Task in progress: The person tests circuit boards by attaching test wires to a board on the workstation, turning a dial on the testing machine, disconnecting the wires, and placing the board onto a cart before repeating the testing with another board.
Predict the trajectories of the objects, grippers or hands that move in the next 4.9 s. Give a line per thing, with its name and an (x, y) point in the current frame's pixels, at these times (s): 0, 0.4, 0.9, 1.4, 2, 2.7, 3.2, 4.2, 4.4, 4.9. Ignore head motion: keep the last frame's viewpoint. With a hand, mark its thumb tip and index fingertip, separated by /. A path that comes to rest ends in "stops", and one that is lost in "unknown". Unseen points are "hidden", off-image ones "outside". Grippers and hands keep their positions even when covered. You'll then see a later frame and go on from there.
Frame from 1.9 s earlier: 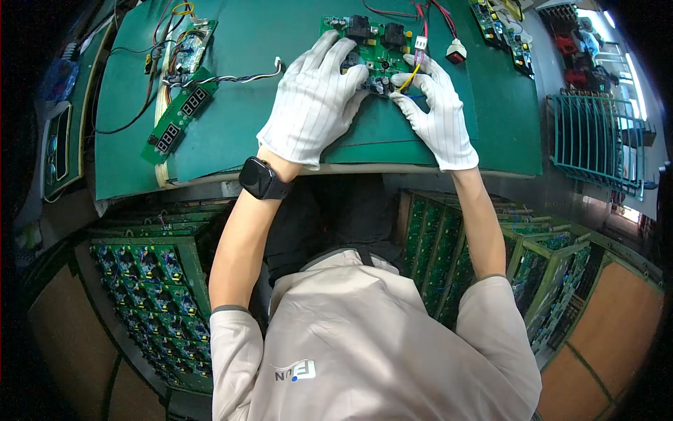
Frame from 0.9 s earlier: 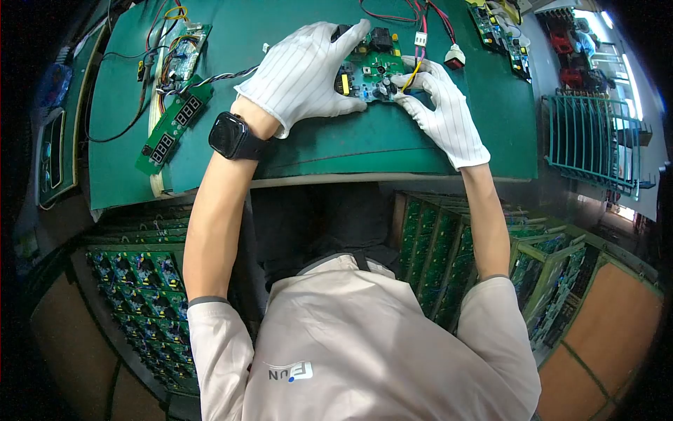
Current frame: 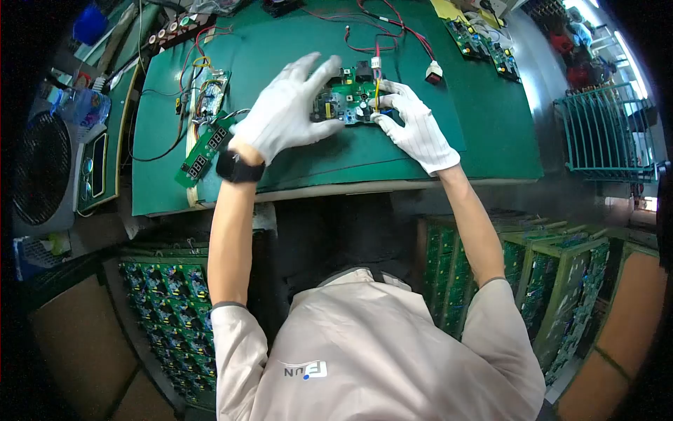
green circuit board with blue lead: (347, 95) (325, 97) (329, 97) (329, 97) (329, 97) (329, 97) (329, 97) (329, 97) (329, 97) (335, 94)
yellow test lead with white connectors: (377, 92) (355, 87) stops
black and white cable with plug: (238, 112) (257, 108) (278, 106) (280, 106) (281, 108) (282, 107) (280, 108) (261, 123) stops
thin red fan wire with plug: (355, 47) (355, 47) (355, 47) (355, 47) (355, 47) (355, 47) (355, 47) (372, 42) (380, 37) (378, 57)
left hand: (333, 119)/(335, 58) (274, 96)/(271, 79) (283, 102)/(277, 101) (284, 108)/(282, 103) (285, 109)/(285, 101) (285, 108)/(287, 102) (284, 110)/(286, 102) (288, 101)/(291, 78) (307, 59)/(306, 42) (327, 121)/(327, 54)
right hand: (375, 119)/(378, 103) (353, 121)/(357, 100) (365, 126)/(371, 89) (364, 130)/(370, 91) (381, 121)/(384, 84) (386, 118)/(385, 87) (382, 120)/(382, 88) (374, 46)/(381, 44) (381, 41)/(383, 41) (378, 62)/(377, 55)

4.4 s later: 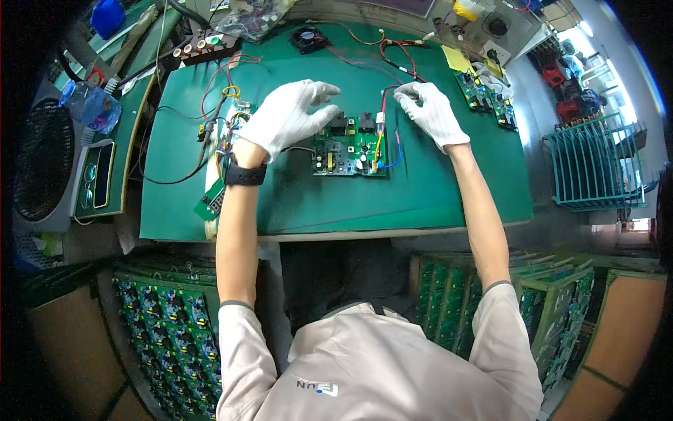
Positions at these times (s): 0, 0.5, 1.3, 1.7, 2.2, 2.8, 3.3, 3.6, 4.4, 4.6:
green circuit board with blue lead: (350, 146) (355, 145) (356, 147) (357, 147) (358, 146) (358, 146) (364, 145) (363, 146) (353, 148) (353, 148)
thin red fan wire with plug: (397, 92) (392, 111) (380, 114) (380, 116) (383, 115) (383, 115) (399, 112) stops
left hand: (335, 111)/(333, 92) (345, 169)/(350, 104) (342, 166)/(347, 109) (343, 164)/(348, 109) (346, 164)/(349, 108) (345, 166)/(349, 111) (343, 165)/(355, 109) (342, 171)/(360, 109) (284, 212)/(296, 209) (179, 156)/(177, 137)
right hand: (398, 97)/(399, 95) (394, 116)/(393, 109) (388, 113)/(389, 105) (388, 114)/(386, 107) (384, 118)/(385, 111) (382, 120)/(385, 112) (434, 115)/(438, 89) (434, 135)/(438, 121) (444, 123)/(443, 110) (444, 122)/(444, 110)

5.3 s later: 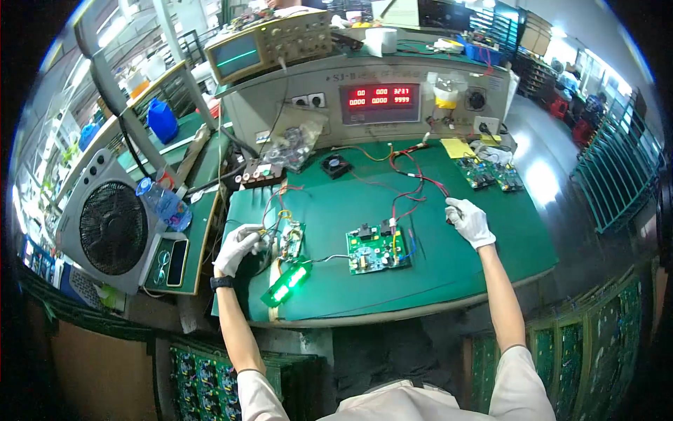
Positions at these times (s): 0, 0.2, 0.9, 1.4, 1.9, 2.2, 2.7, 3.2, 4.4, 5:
left hand: (257, 234)/(262, 229) (253, 230)/(259, 227) (261, 239)/(269, 226) (270, 230)/(282, 216) (272, 229)/(281, 216) (271, 228)/(280, 216) (274, 228)/(284, 214) (288, 215)/(296, 203) (257, 232)/(263, 225) (255, 230)/(262, 223)
right hand: (449, 211)/(448, 201) (449, 211)/(450, 202) (451, 208)/(449, 199) (450, 206)/(453, 191) (454, 205)/(457, 194) (454, 207)/(455, 193) (459, 203)/(461, 190) (458, 199)/(459, 187) (442, 214)/(448, 204) (441, 214)/(447, 209)

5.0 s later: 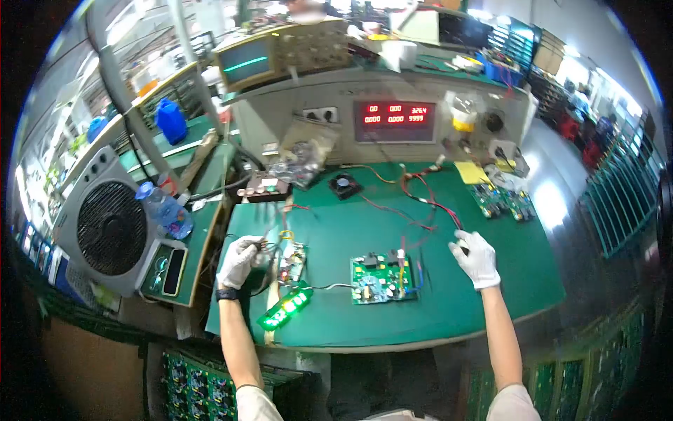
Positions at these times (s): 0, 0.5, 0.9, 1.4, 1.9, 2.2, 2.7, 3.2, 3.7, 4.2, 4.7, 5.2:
left hand: (254, 248)/(261, 241) (249, 239)/(253, 232) (245, 234)/(241, 230) (248, 233)/(244, 229) (248, 233)/(245, 230) (247, 234)/(243, 232) (259, 219)/(252, 205) (382, 290)/(372, 229) (375, 297)/(376, 233) (372, 301)/(372, 238) stops
right hand: (452, 246)/(459, 241) (493, 143)/(499, 133) (490, 128)/(492, 114) (489, 123)/(497, 113) (490, 127)/(494, 113) (491, 130)/(493, 111) (462, 245)/(468, 217) (465, 247)/(468, 226) (464, 250)/(465, 228) (411, 250)/(410, 245) (405, 251)/(402, 245) (434, 242)/(439, 232)

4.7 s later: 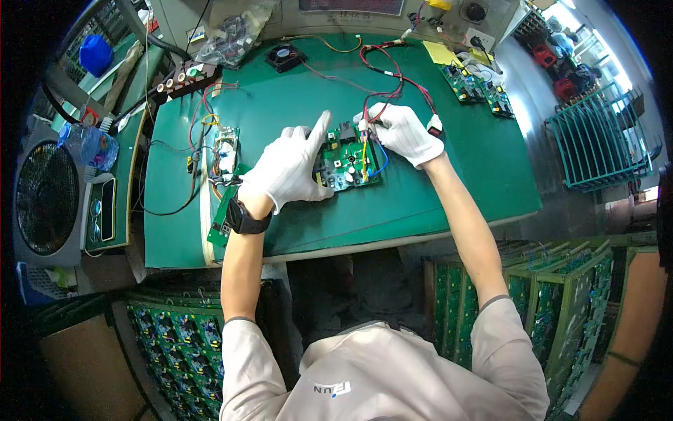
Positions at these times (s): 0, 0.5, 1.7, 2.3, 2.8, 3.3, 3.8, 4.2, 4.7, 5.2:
green circuit board with blue lead: (345, 160) (345, 158) (344, 160) (338, 161) (332, 159) (331, 160) (331, 160) (332, 159) (333, 160) (337, 154)
yellow test lead with white connectors: (365, 153) (365, 153) (364, 154) (410, 122) (405, 160) stops
black and white cable with plug: (279, 173) (279, 173) (279, 173) (279, 173) (298, 175) (298, 177) (296, 173) (295, 173) (295, 174) hidden
left hand: (323, 190)/(325, 111) (323, 188)/(324, 113) (324, 186)/(325, 118) (301, 186)/(296, 121) (301, 177)/(295, 174) (299, 178)/(287, 176) (295, 168)/(288, 167) (292, 176)/(291, 172) (299, 183)/(296, 170) (304, 195)/(296, 145)
right hand: (366, 126)/(361, 119) (404, 116)/(410, 105) (366, 180)/(366, 155) (430, 126)/(431, 114) (329, 201)/(316, 157) (330, 197)/(320, 157) (331, 190)/(325, 163) (332, 192)/(324, 167) (331, 192)/(323, 166) (299, 189)/(299, 177)

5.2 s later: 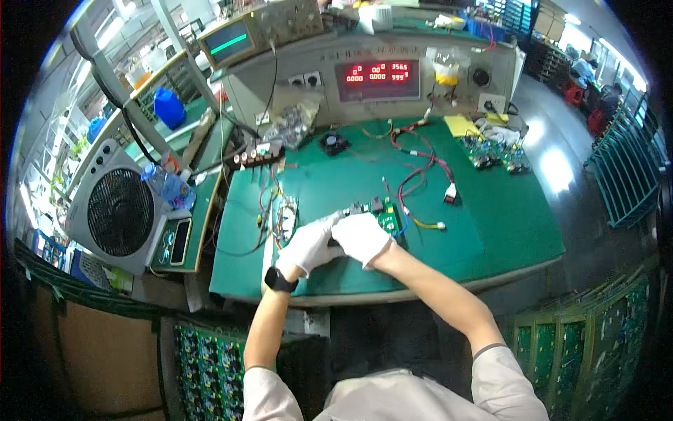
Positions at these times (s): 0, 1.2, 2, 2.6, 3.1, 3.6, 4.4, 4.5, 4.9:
green circuit board with blue lead: (370, 221) (377, 230) (363, 362) outside outside outside outside stops
left hand: (344, 251)/(339, 213) (381, 248)/(381, 185) (366, 384)/(358, 349) outside outside outside outside stops
right hand: (340, 246)/(340, 237) (404, 234)/(400, 230) (380, 335)/(370, 322) outside outside outside stops

